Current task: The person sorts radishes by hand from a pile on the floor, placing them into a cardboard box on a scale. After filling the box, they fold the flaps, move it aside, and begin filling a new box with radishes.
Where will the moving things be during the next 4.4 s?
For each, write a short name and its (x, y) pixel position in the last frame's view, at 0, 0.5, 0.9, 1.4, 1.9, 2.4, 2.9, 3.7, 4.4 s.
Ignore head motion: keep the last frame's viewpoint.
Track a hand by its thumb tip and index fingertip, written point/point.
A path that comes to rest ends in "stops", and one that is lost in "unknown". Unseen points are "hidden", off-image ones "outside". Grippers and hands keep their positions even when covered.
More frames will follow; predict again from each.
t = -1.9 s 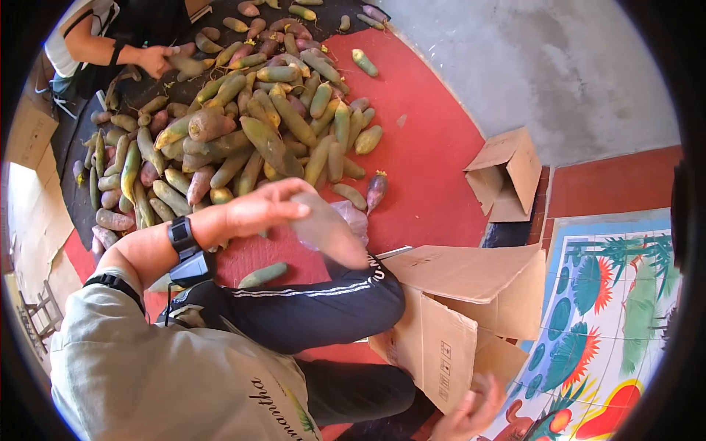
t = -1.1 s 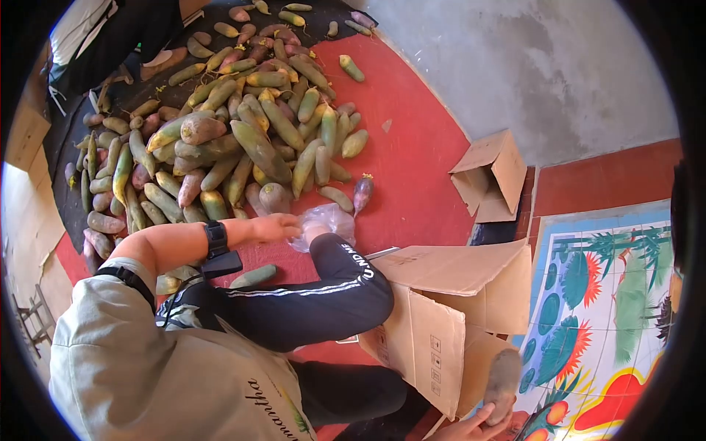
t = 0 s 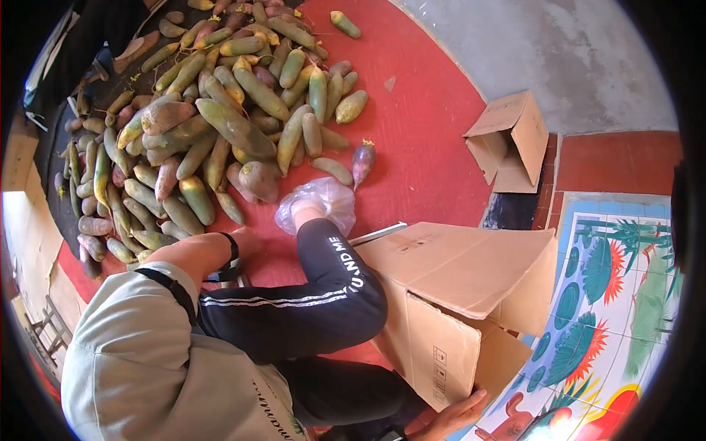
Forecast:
green radish: hidden (223, 245) (254, 271) (318, 419) hidden hidden hidden hidden hidden
yellow-green radish: hidden hidden hidden hidden (163, 246) (163, 246) (165, 248) (244, 208) (372, 393)
left hand: (249, 252)/(250, 249) (225, 241)/(220, 221) (222, 234)/(231, 231) (261, 335)/(276, 332) (150, 243)/(147, 234) (139, 243)/(136, 228) (147, 251)/(141, 241) (190, 225)/(187, 224) (274, 356)/(277, 359)
right hand: (480, 391)/(475, 387) (480, 401)/(479, 396) (442, 433)/(461, 420) (347, 433)/(393, 429) (480, 399)/(487, 398) (488, 389)/(482, 387) (488, 391)/(484, 386) (471, 420)/(475, 413) (382, 432)/(424, 438)

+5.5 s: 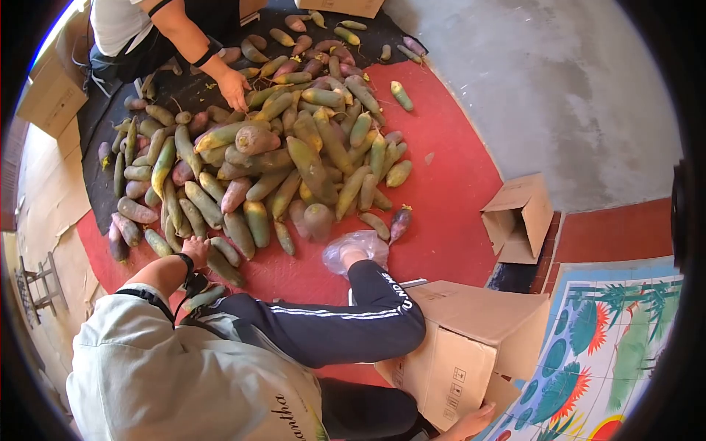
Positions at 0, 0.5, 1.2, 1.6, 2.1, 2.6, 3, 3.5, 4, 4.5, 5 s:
long green radish: (223, 267) (223, 273) (302, 237) (379, 345) (447, 395) (489, 421) hidden hidden hidden hidden hidden
thick green radish with yellow tip: (239, 234) (239, 234) (239, 234) (239, 234) (239, 234) (239, 234) (239, 234) (239, 234) (243, 236) (245, 245) (352, 289)
left hand: (204, 262)/(205, 245) (209, 274)/(205, 261) (282, 235)/(270, 226) (341, 305)/(350, 293) (355, 301)/(365, 291) (228, 237)/(223, 233) (213, 238)/(209, 234) (224, 231)/(221, 220) (238, 220)/(224, 211) (246, 240)/(236, 226) (321, 253)/(330, 240)
right hand: (491, 401)/(488, 403) (494, 403)/(488, 406) (489, 409)/(483, 413) (417, 400)/(460, 388) (439, 420)/(477, 423) (492, 407)/(500, 416) (487, 400)/(489, 400) (496, 400)/(489, 401) (495, 402)/(488, 402) (492, 405)/(487, 403) (465, 404)/(481, 400)

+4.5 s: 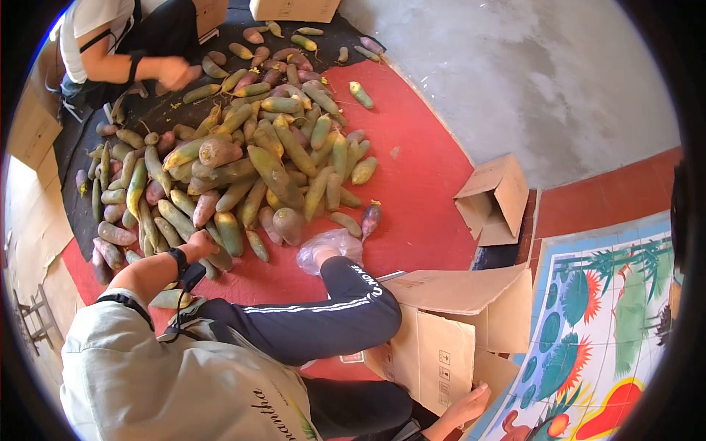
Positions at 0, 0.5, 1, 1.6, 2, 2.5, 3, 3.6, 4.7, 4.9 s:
thick green radish with yellow tip: (216, 254) (303, 290) (344, 353) (381, 354) (496, 381) (478, 381) hidden hidden hidden hidden
yellow-green radish with thin root: (171, 299) (171, 299) (171, 299) (171, 299) (171, 299) (171, 299) (171, 299) (184, 300) (182, 278) (196, 261)
left hand: (219, 250)/(209, 238) (280, 249)/(288, 236) (323, 315)/(339, 306) (314, 301)/(335, 293) (234, 267)/(234, 258) (188, 285)/(184, 279) (180, 302)/(189, 291) (177, 307)/(185, 296) (199, 276)/(204, 263) (207, 264)/(212, 247)
right hand: (486, 387)/(481, 385) (452, 388)/(468, 381) (358, 379)/(394, 360) (392, 392)/(428, 378) (489, 401)/(509, 405) (481, 383)/(481, 380) (484, 382)/(481, 381) (483, 382)/(478, 386) stops

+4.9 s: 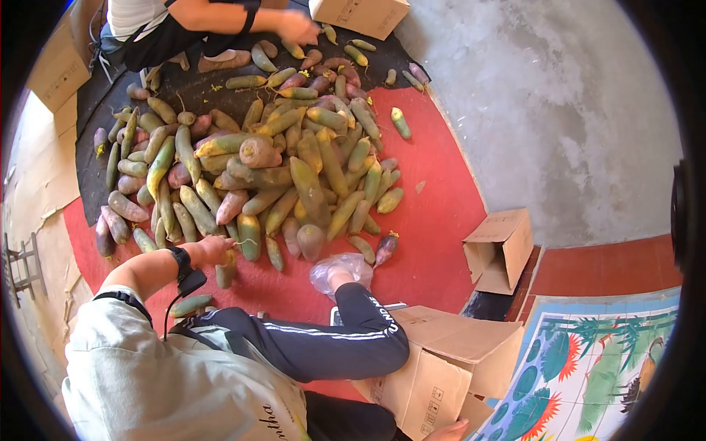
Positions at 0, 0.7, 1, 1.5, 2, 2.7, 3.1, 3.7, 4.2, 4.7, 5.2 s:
yellow-green radish with thin root: (225, 270) (242, 279) (243, 282) (244, 286) (244, 296) (253, 306) (283, 293) (380, 327) (423, 407) (483, 429) (460, 433)
left hand: (224, 265)/(231, 247) (235, 272)/(239, 254) (237, 271)/(240, 255) (236, 262)/(239, 259) (232, 266)/(231, 265) (251, 284)/(247, 280) (276, 265)/(269, 262) (376, 287)/(366, 289) (440, 364)/(414, 381) (305, 276)/(302, 274) (226, 264)/(227, 261)
right hand: (467, 419)/(460, 422) (466, 419)/(460, 422) (466, 420)/(461, 421) (467, 421)/(459, 422) (466, 421)/(459, 422) (465, 422)/(458, 424) (465, 423)/(457, 425) (442, 419)/(462, 416) (391, 416)/(433, 399) outside (461, 425)/(467, 428)

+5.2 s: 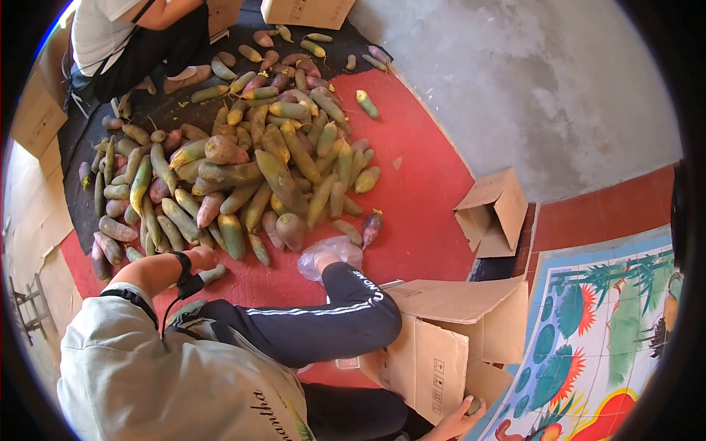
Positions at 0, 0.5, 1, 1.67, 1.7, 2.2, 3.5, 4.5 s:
short green radish: (212, 273) hidden hidden (226, 271) (233, 268) (350, 326) hidden hidden
thick pale green radish: (181, 219) (181, 219) (181, 219) (181, 219) (181, 219) (181, 219) (181, 219) (202, 235)
left hand: (212, 265)/(214, 263) (219, 283)/(229, 280) (216, 285)/(227, 279) (226, 271)/(223, 259) (231, 266)/(228, 254) (332, 304)/(340, 301) (174, 257)/(173, 252) (189, 242)/(195, 238)
right hand: (473, 396)/(481, 399) (471, 399)/(473, 397) (475, 400)/(467, 400) (475, 400)/(468, 399) (475, 400)/(469, 399) (399, 387)/(433, 371) (477, 396)/(476, 394) (475, 395)/(470, 393)

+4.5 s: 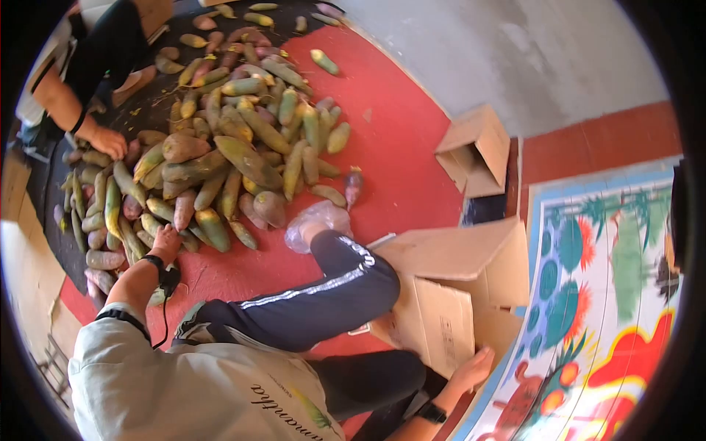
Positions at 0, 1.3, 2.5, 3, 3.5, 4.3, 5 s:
thick pale green radish: (184, 238) (384, 319) hidden hidden hidden hidden hidden
slender green radish: (156, 251) (156, 251) (156, 251) (156, 251) (165, 265) (266, 241) (393, 363)
left hand: (173, 249)/(178, 244) (355, 289)/(367, 274) (164, 276)/(167, 269) (147, 247)/(146, 229) (152, 256)/(150, 249) (237, 230)/(223, 224) (355, 325)/(335, 324)
right hand: (488, 348)/(483, 346) (387, 364)/(425, 345) (491, 353)/(489, 350) (490, 356)/(488, 352) (489, 354)/(486, 350) (478, 359)/(486, 354) (396, 374)/(430, 363)

